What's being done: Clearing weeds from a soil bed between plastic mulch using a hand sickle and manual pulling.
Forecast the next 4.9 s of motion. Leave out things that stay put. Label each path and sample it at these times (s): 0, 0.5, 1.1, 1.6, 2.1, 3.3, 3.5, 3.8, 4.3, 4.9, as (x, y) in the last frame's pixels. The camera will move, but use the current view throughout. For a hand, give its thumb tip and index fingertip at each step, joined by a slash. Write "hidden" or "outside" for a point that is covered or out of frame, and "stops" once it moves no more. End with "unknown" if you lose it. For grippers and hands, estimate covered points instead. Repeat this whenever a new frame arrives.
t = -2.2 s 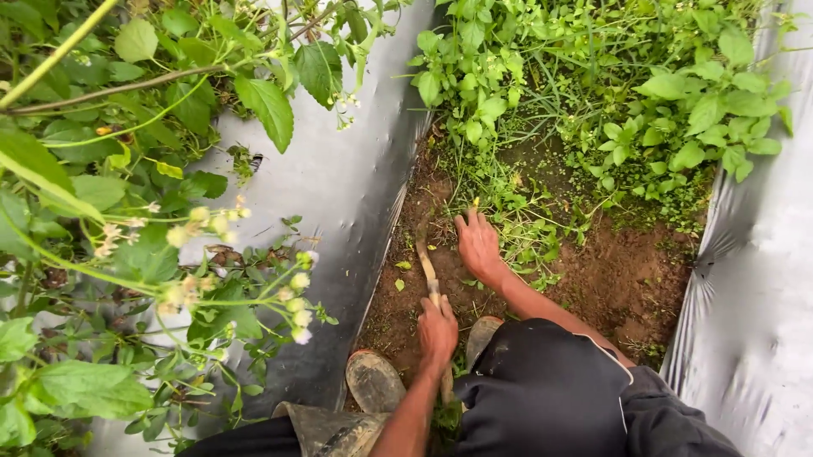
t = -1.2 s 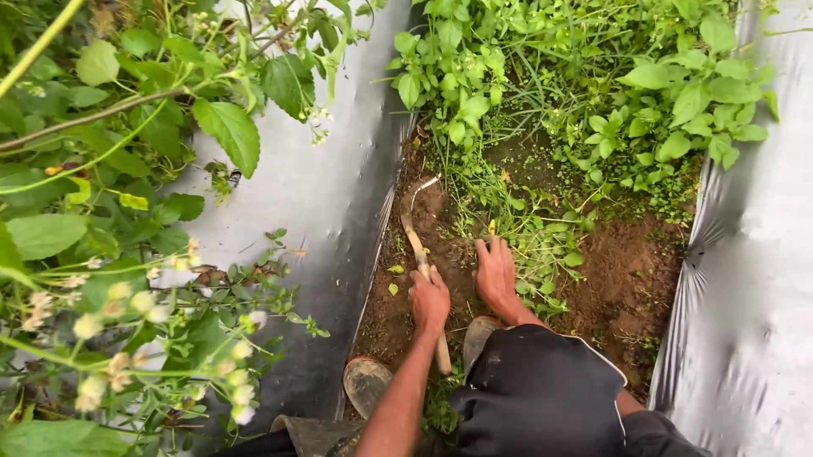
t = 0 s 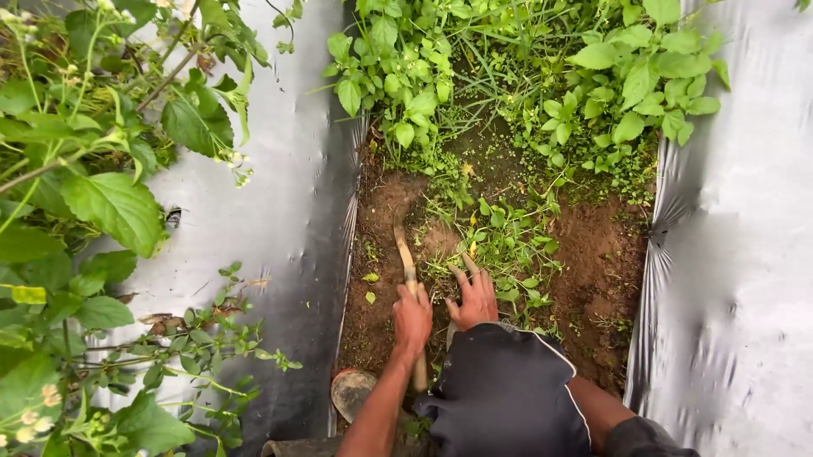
hand sickle with wooden handle: (408, 264) (382, 257) (405, 265) (387, 253) (423, 267) (400, 268) (426, 270) (428, 278) (414, 274) (398, 273)
left hand: (425, 288)/(417, 296) (402, 278)/(397, 286) (414, 295)/(406, 297) (404, 275)/(399, 280) (431, 300)/(421, 300) (415, 291)/(411, 298) (427, 306)/(421, 309) (436, 316)/(424, 317) (418, 302)/(407, 300) (415, 300)/(410, 308)

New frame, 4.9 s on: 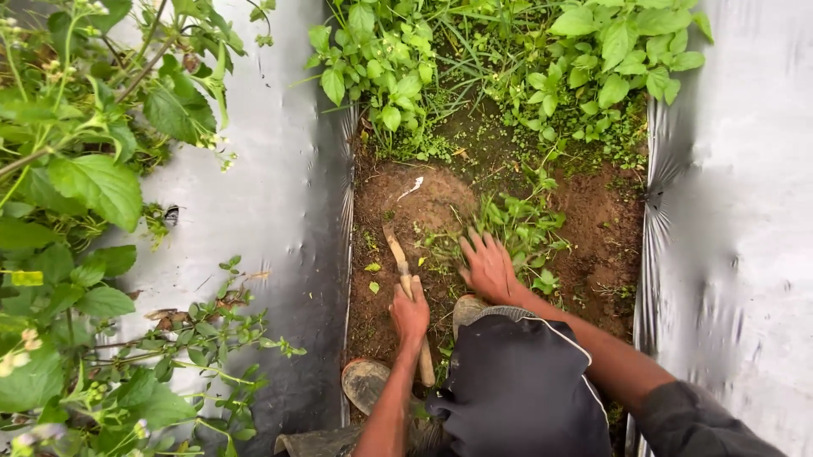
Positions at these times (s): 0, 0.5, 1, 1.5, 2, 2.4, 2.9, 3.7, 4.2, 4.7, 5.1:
hand sickle with wooden handle: (400, 259) (427, 270) (417, 275) (419, 270) (422, 264) (425, 249) (422, 245) (426, 226) (418, 178) (416, 206) (443, 246)
pile of cut weeds: (518, 235) (519, 254) (521, 248) (536, 254) stops
left hand: (418, 283)/(415, 293) (441, 299)/(429, 307) (435, 306)/(426, 313) (438, 300)/(430, 308) (436, 293)/(431, 301) (438, 274)/(435, 281) (430, 275)/(424, 281) (419, 250)/(406, 248) (412, 196)/(396, 193) (413, 230)/(404, 236) (436, 264)/(422, 262)
right hand: (461, 269)/(460, 239) (457, 294)/(466, 263) (468, 281)/(468, 256) (469, 272)/(475, 247) (483, 270)/(489, 244) (480, 273)/(487, 246) (481, 270)/(488, 247) (479, 270)/(487, 243) (476, 254)/(491, 191) (474, 266)/(488, 229) (475, 289)/(488, 254)

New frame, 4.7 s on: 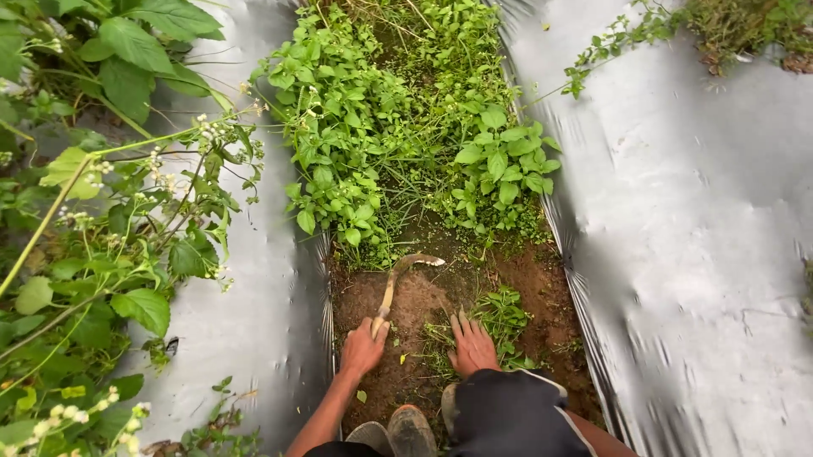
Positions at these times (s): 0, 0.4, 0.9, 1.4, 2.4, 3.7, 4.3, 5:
hand sickle with wooden handle: (385, 305) (416, 337) (399, 315) (406, 329) (370, 322) (410, 341) (404, 312) (410, 310)
left hand: (386, 326)/(379, 334) (412, 354)/(400, 356) (404, 337)/(390, 341) (407, 356)/(391, 353) (377, 340)/(376, 350) (408, 367)/(393, 368) (411, 340)/(402, 347) (414, 336)/(398, 335)
right hand: (448, 352)/(452, 314) (452, 372)/(456, 336) (449, 380)/(451, 348) stops

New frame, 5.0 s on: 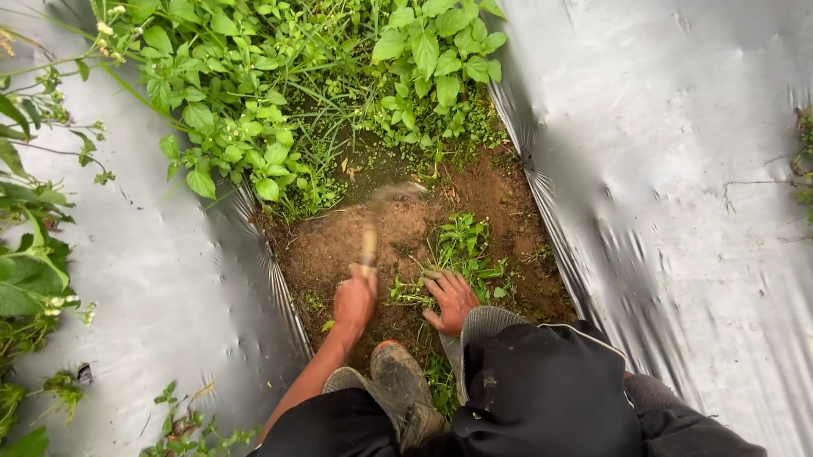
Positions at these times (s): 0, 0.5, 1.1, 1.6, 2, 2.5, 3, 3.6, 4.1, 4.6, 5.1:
hand sickle with wooden handle: (368, 250) (366, 250) (370, 242) (352, 230) (383, 245) (381, 255) (353, 253) (335, 267) (335, 263) (372, 269) (369, 268)
pile of cut weeds: (460, 259) (460, 259) (460, 259) (460, 259) (460, 259) (460, 259) (460, 259) (460, 259) (453, 268) (455, 285) (455, 285)
left hand: (379, 278)/(362, 279) (375, 279)/(360, 281) (375, 266)/(364, 272) (369, 247)/(361, 257) (385, 268)/(376, 275) (385, 280)/(369, 281) (361, 276)/(352, 284) (347, 287)/(342, 299) (348, 283)/(347, 290) (369, 287)/(371, 298) (373, 290)/(364, 295)
right hand: (427, 313)/(420, 281) (426, 311)/(420, 281) (425, 312)/(422, 281) (427, 310)/(423, 281) (427, 311)/(422, 281) (426, 309)/(421, 279) (427, 309)/(422, 280) (420, 207)/(425, 166) (434, 234)/(439, 251) (429, 285)/(431, 257) (430, 290)/(429, 265)

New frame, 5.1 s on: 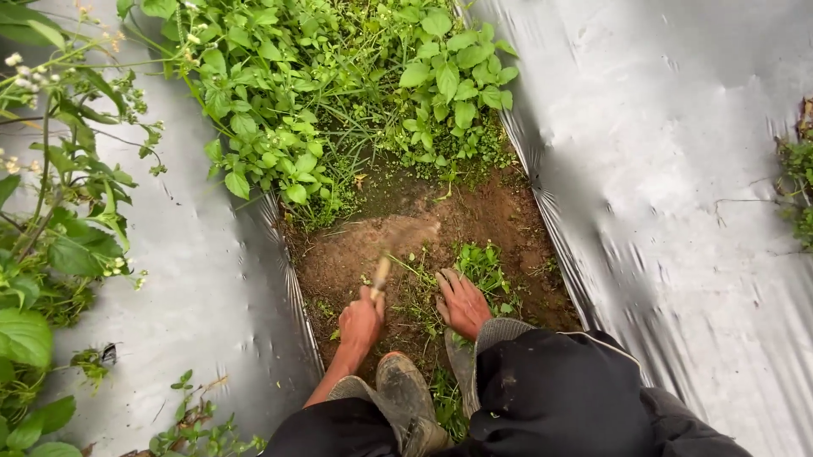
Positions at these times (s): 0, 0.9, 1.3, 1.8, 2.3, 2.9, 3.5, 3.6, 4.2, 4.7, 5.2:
hand sickle with wooden handle: (380, 277) (380, 261) (374, 265) (388, 276) (326, 245) (355, 91) (397, 163) (387, 176) (324, 165) (370, 151) (358, 192)
broad-leaved weed plant: (457, 71) (457, 71) (457, 71) (457, 71) (457, 71) (460, 88) (477, 126) (468, 142) hidden hidden hidden
left hand: (383, 298)/(373, 303) (385, 287)/(375, 291) (383, 293)/(371, 295) (390, 295)/(376, 300) (341, 262)/(333, 273) (363, 119)/(352, 122) (387, 183)/(379, 190) (371, 199)/(364, 193) (334, 191)/(326, 201) (370, 172)/(358, 175) (340, 205)/(337, 207)
right hand: (438, 300)/(437, 276) (439, 300)/(437, 277) (438, 300)/(437, 276) (439, 299)/(437, 275) (401, 190)/(406, 166) (460, 124)/(469, 119) (469, 142)/(472, 155) (458, 171)/(463, 172) (449, 186)/(439, 176) (459, 170)/(466, 172) (453, 244)/(463, 248)

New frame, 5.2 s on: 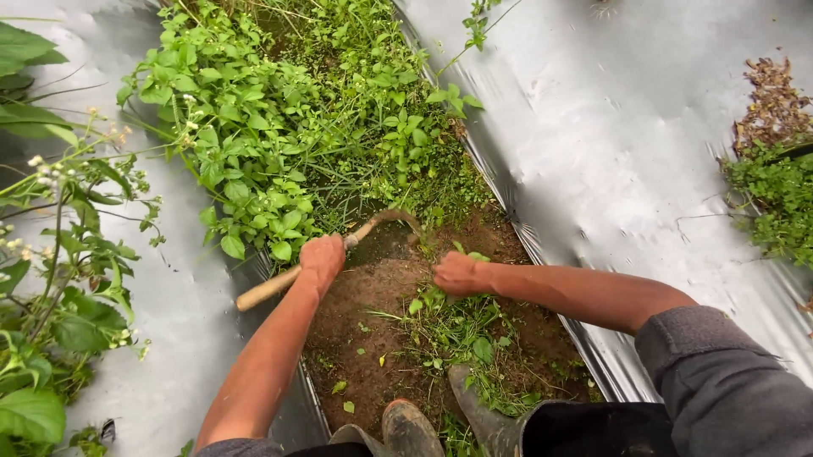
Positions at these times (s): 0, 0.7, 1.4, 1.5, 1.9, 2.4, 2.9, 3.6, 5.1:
hand sickle with wooden handle: (352, 239) (342, 183) (338, 215) (331, 215) (355, 222) (353, 214) (363, 212) (360, 245) (342, 257)
left hand: (336, 253)/(333, 255) (346, 205)/(338, 211) (344, 236)/(333, 241) (341, 237)/(330, 241) (359, 248)/(348, 252) (360, 241)/(347, 244) (366, 238)/(357, 241) (354, 275)/(347, 270) (342, 282)/(328, 279)
right hand: (448, 279)/(457, 283) (448, 167)/(453, 165) (434, 241)/(427, 237) (437, 214)/(428, 207) (452, 219)/(448, 206) (434, 226)/(412, 217) (435, 225)/(435, 215) (435, 301)/(445, 301) (424, 261)/(418, 259)

